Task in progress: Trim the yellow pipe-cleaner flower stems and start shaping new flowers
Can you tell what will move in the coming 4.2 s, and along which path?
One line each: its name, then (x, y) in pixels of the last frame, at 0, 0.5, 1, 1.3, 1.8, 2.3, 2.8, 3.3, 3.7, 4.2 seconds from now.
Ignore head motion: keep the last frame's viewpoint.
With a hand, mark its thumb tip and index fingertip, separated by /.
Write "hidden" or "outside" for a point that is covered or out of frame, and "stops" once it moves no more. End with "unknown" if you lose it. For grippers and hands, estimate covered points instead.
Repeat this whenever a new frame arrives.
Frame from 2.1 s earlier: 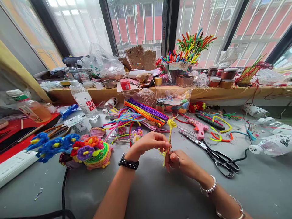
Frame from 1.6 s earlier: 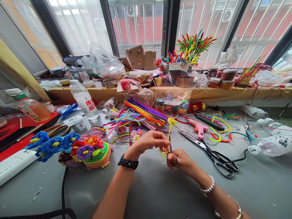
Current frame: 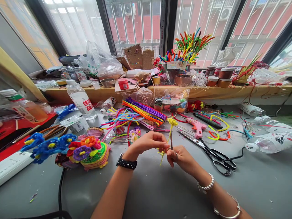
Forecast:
right hand: (167, 150)/(172, 169) (169, 151)/(167, 170) (170, 151)/(166, 169) (166, 152)/(170, 171) (167, 153)/(171, 172) (170, 149)/(169, 167) (167, 148)/(173, 168) (168, 150)/(171, 169) (168, 150)/(169, 168) (166, 150)/(173, 170)

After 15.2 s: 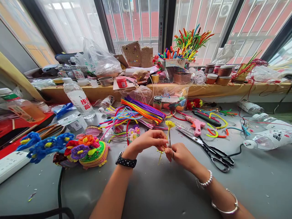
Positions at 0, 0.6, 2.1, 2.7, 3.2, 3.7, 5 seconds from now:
yellow pipe-cleaner flower: (170, 125) (168, 124) (168, 125) (168, 125) (168, 125) (166, 123) (158, 116)
small metal scissors: (170, 145) (170, 145) (170, 144) (170, 146) (170, 145) (171, 145) (177, 140)
left hand: (169, 142)/(167, 144) (168, 141)/(166, 142) (170, 141)/(167, 144) (168, 141)/(166, 143) (168, 143)/(167, 145) (168, 140)/(167, 142) (165, 130)/(164, 131)
right hand: (164, 148)/(171, 164) (163, 147)/(172, 165) (163, 147)/(172, 163) (163, 149)/(170, 164) (163, 149)/(171, 164) (163, 146)/(173, 163) (163, 146)/(163, 153)

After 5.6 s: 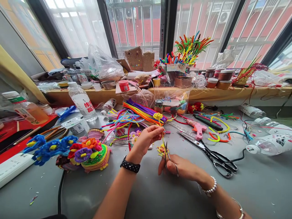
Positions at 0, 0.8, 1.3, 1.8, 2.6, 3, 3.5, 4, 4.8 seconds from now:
right hand: (167, 162)/(159, 175) (166, 165)/(165, 183) (163, 158)/(171, 181) (164, 156)/(173, 178) (167, 161)/(164, 179) (166, 162)/(170, 182) (164, 157)/(173, 178) (169, 164)/(168, 182) (168, 159)/(170, 182)

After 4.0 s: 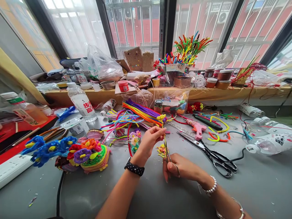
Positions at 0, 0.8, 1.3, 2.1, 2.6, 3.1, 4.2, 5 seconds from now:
yellow pipe-cleaner flower: (162, 118) (159, 116) (161, 117) (160, 116) (157, 115) (161, 116) (157, 115) (154, 115)
left hand: (165, 130)/(162, 135) (164, 128)/(162, 132) (165, 129)/(162, 133) (165, 128)/(163, 132) (163, 127)/(161, 131) (165, 129)/(163, 133) (162, 127)/(161, 132) (160, 125)/(159, 130)
right hand: (168, 164)/(168, 183) (168, 160)/(170, 183) (167, 161)/(170, 182) (167, 158)/(171, 182) (163, 159)/(174, 178) (169, 159)/(169, 180) (167, 164)/(168, 184) (167, 163)/(168, 184)

